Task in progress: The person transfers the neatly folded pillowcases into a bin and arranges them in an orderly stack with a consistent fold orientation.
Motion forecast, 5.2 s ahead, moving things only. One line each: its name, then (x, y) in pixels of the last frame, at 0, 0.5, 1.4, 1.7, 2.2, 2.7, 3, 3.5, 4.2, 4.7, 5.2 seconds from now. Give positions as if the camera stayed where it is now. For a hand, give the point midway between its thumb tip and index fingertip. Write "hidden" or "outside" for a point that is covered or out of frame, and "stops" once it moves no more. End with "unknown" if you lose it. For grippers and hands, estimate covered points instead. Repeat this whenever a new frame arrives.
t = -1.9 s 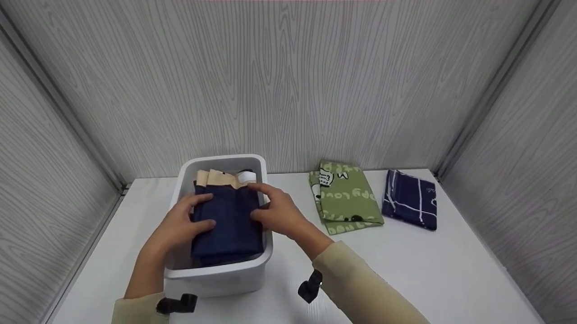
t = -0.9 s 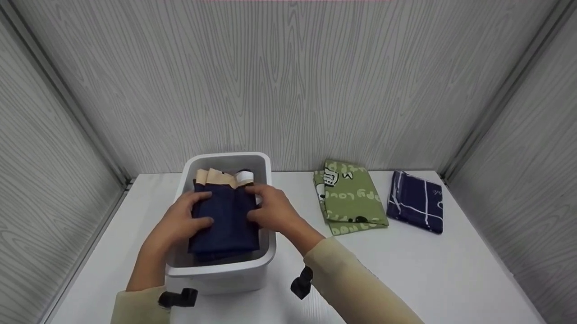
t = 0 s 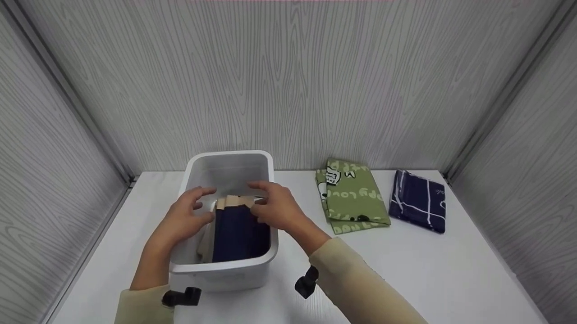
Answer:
green printed folded pillowcase: (353, 195) (353, 195) (353, 195) (354, 195) (354, 195) (349, 206) (347, 217) (347, 219) (346, 223) (345, 222) (342, 230)
left hand: (210, 197) (229, 198) (338, 241) (344, 239) (348, 237) (336, 248) (326, 265) (325, 268) (323, 267) (331, 259) (334, 261)
right hand: (247, 191) (266, 189) (345, 208) (355, 212) (358, 220) (350, 237) (341, 246) (326, 235) (329, 250) (345, 246) (343, 242)

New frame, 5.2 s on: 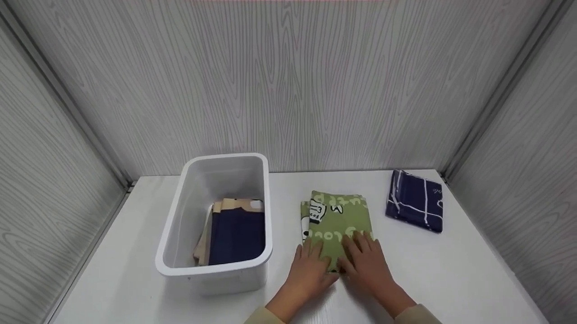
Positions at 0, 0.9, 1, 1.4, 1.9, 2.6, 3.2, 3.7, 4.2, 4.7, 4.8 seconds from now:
green printed folded pillowcase: (337, 231) (334, 241) (334, 241) (335, 244) (335, 247) (337, 248) (336, 251) (336, 251) (335, 251) (337, 248) (337, 246)
left hand: (330, 262) (332, 247) (331, 248) unknown
right hand: (339, 243) (340, 238) (341, 239) (340, 242) (340, 245) (367, 232) (376, 231) (375, 232) (373, 230) (376, 228) (376, 226)

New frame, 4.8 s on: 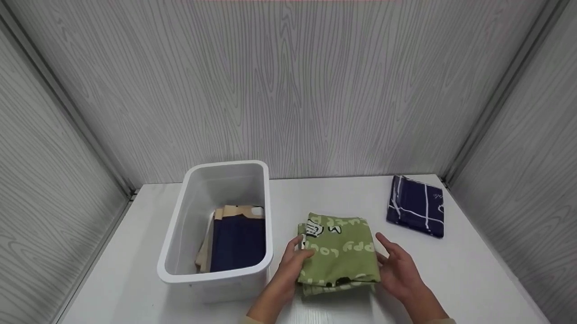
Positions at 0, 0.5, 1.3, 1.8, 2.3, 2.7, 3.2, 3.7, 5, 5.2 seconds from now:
green printed folded pillowcase: (338, 252) (341, 256) (342, 261) stops
left hand: (304, 239) (302, 241) (306, 239) (306, 235) (305, 237) (304, 239) (309, 245) (310, 251) (310, 255) (310, 256)
right hand: (377, 232) (375, 238) (371, 238) (369, 236) (370, 241) (370, 244) (365, 249) stops

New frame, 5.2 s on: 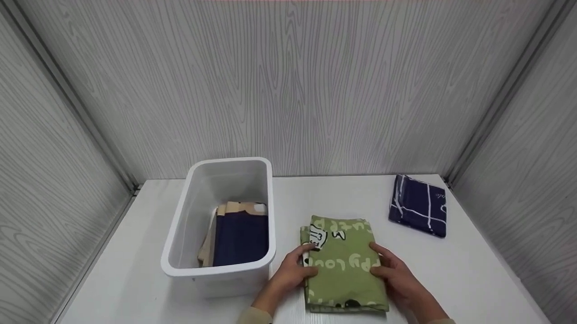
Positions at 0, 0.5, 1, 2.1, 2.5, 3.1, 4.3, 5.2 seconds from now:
green printed folded pillowcase: (344, 263) (347, 260) (350, 266) (356, 254) (358, 242) (340, 228) (282, 220) (247, 215)
left hand: (312, 253) (315, 247) (318, 250) (322, 237) (323, 227) (304, 214) (244, 207) (213, 202)
right hand: (366, 250) (370, 248) (372, 252) (381, 240) (385, 228) (370, 214) (311, 200) (274, 195)

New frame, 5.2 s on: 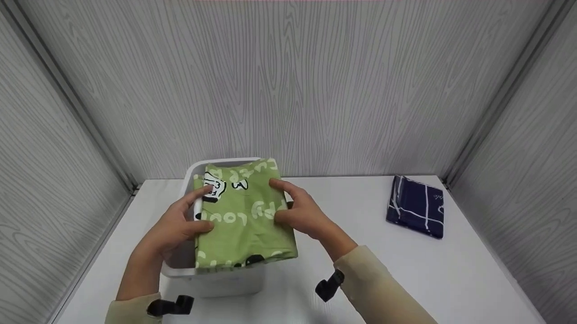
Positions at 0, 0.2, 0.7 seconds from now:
green printed folded pillowcase: (244, 215) (240, 213) (226, 212)
left hand: (210, 202) (205, 198) (197, 194)
right hand: (271, 195) (267, 194) (249, 194)

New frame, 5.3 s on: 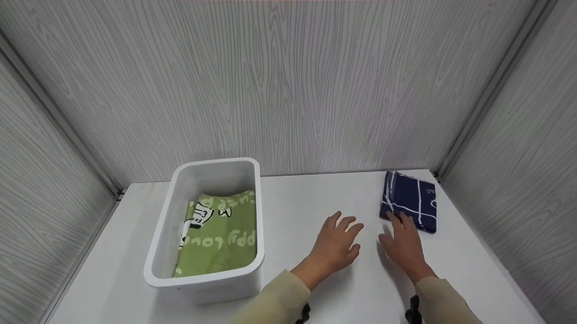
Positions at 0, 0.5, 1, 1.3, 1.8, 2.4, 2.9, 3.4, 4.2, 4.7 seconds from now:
navy folded pillowcase with white lines: (409, 201) (410, 199) (410, 200) (410, 202) (389, 209) (360, 224) (344, 231) (338, 237) stops
left hand: (355, 229) (377, 231) (388, 227) (387, 226) (372, 239) (346, 261) (334, 272) (330, 277) (305, 230) (299, 230)
right hand: (381, 218) (397, 217) (398, 222) (396, 225) (379, 237) (356, 256) (343, 267) (339, 273) (373, 223) (376, 223)

